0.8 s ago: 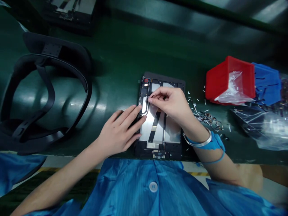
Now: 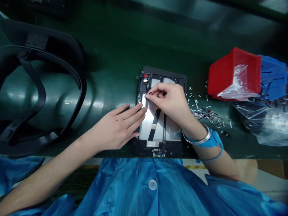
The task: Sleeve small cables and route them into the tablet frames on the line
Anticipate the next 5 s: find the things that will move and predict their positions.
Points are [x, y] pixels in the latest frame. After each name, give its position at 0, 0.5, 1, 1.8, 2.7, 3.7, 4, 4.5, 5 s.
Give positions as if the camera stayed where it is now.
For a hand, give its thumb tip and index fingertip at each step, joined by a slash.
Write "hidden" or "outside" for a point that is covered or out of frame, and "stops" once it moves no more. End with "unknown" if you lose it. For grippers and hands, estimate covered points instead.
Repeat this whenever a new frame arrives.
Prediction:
open black tablet frame: [161, 114] [161, 114] [161, 114] [161, 114] [161, 114] [161, 114] [161, 115] [170, 27] outside
left hand: [141, 133]/[146, 116] [143, 131]/[146, 114] [140, 133]/[147, 118] [142, 127]/[149, 114] [145, 129]/[151, 111] [143, 112]/[151, 95] [137, 140]/[138, 119] [149, 41]/[152, 45] [154, 19]/outside
right hand: [147, 95]/[146, 97] [147, 95]/[147, 97] [146, 95]/[148, 97] [153, 91]/[152, 83] [157, 95]/[154, 93] [165, 92]/[162, 87] [181, 132]/[183, 119] [221, 139]/[214, 138] [218, 140]/[211, 142]

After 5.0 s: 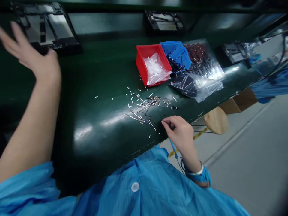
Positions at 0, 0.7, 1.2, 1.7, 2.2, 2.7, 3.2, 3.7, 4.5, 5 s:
left hand: [60, 52]/[45, 37] [158, 117]/[164, 107] [162, 119]/[166, 113] [161, 121]/[166, 114] [161, 126]/[166, 115] [160, 126]/[166, 115] [163, 122]/[165, 115] [161, 124]/[165, 115] [160, 124]/[164, 115] [158, 122]/[163, 115]
right hand: [163, 120]/[161, 123] [178, 104]/[175, 105] [179, 108]/[177, 109] [171, 110]/[169, 111] [171, 107]/[169, 108] [170, 111]/[166, 108] [180, 106]/[177, 106] [176, 103]/[174, 107] [180, 98]/[178, 97] unknown

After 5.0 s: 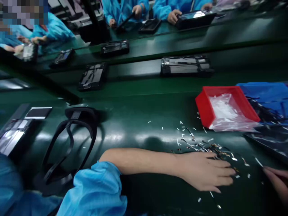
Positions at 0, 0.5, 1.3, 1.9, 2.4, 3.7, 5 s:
thin black cable: hidden hidden hidden hidden hidden [220, 155] [240, 134]
left hand: [222, 187]/[232, 179] [222, 190]/[231, 180] [225, 193]/[236, 180] [223, 192]/[236, 180] [234, 179]/[251, 180] [213, 155]/[211, 158] [244, 143]/[239, 135]

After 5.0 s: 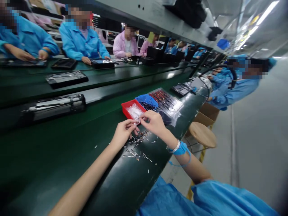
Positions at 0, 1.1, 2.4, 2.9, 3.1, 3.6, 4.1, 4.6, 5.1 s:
open black tablet frame: [56, 108] [56, 108] [56, 108] [55, 103] [55, 101] [81, 101] [103, 163] [111, 177] [111, 177]
thin black cable: [138, 122] [131, 121] [133, 122] [136, 121] [138, 122] [138, 125] [136, 134] [91, 200] [88, 194]
left hand: [138, 126]/[138, 123] [131, 122]/[132, 121] [5, 113]/outside unknown
right hand: [142, 117]/[140, 119] [132, 119]/[130, 121] [136, 121]/[132, 121] [139, 120]/[136, 120] [140, 120]/[138, 120] [141, 121]/[138, 123] [133, 130]/[134, 129] [85, 192]/[87, 184] [82, 187]/[83, 182]

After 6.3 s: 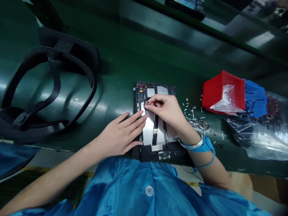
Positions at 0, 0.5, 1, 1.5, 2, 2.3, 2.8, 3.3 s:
left hand: [143, 142]/[147, 124] [144, 137]/[146, 122] [145, 125]/[148, 112] [144, 139]/[146, 122] [143, 140]/[146, 121] [144, 138]/[147, 120] [146, 132]/[148, 117] [146, 120]/[150, 109]
right hand: [145, 106]/[146, 106] [145, 105]/[145, 107] [178, 115]/[173, 110] [149, 101]/[146, 99] [145, 100]/[148, 101] [145, 99]/[148, 100] [146, 99]/[148, 100] [153, 96]/[151, 94]

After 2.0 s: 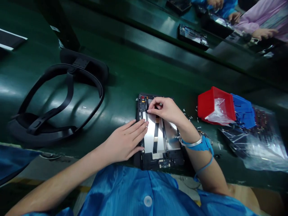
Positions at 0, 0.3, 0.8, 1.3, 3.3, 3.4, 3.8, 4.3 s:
open black tablet frame: [159, 131] [159, 131] [159, 131] [159, 131] hidden [218, 63] stops
left hand: [145, 148]/[148, 129] [145, 145]/[148, 128] [148, 139]/[149, 126] [148, 128]/[151, 118] unknown
right hand: [147, 110]/[150, 111] [147, 109]/[150, 110] [147, 109]/[149, 110] [154, 107]/[152, 105] [205, 159]/[203, 150] [209, 159]/[210, 150] [211, 154]/[211, 147] [220, 157]/[215, 151]

